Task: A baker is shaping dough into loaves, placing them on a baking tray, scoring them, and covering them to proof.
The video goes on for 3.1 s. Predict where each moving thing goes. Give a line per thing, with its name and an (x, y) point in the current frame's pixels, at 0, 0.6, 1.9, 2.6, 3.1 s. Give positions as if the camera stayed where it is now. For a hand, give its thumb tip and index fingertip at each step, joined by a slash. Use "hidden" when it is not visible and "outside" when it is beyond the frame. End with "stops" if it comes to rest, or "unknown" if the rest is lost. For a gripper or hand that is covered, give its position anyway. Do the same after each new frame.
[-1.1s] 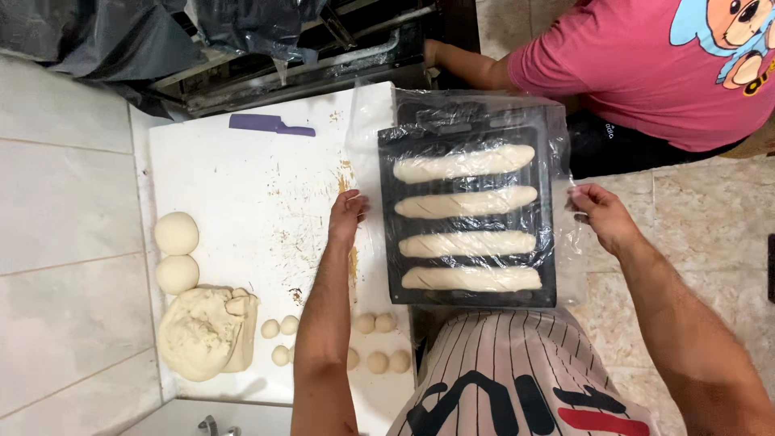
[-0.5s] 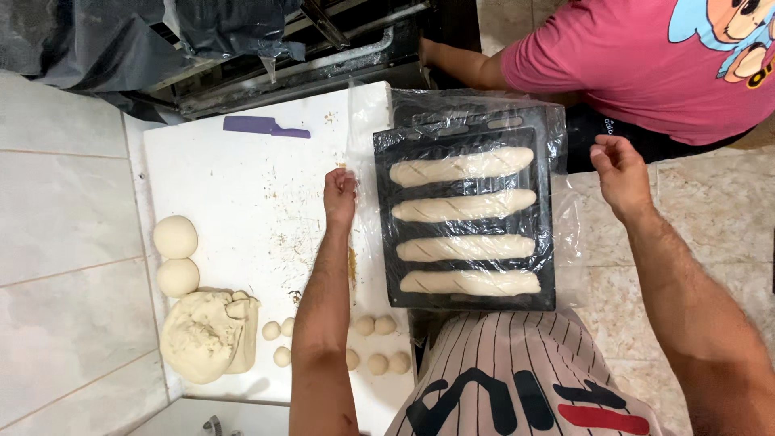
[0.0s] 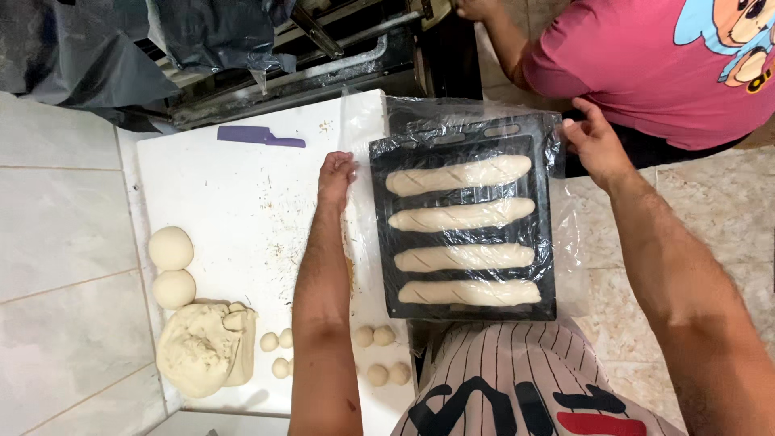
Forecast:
left hand: (349, 160)/(347, 156) (395, 147)/(401, 134) (372, 186)/(374, 180) (370, 191)/(371, 184) (376, 175)/(376, 174)
right hand: (565, 121)/(574, 103) (498, 135)/(494, 119) (543, 158)/(530, 161) (538, 155)/(539, 155) (551, 151)/(538, 157)

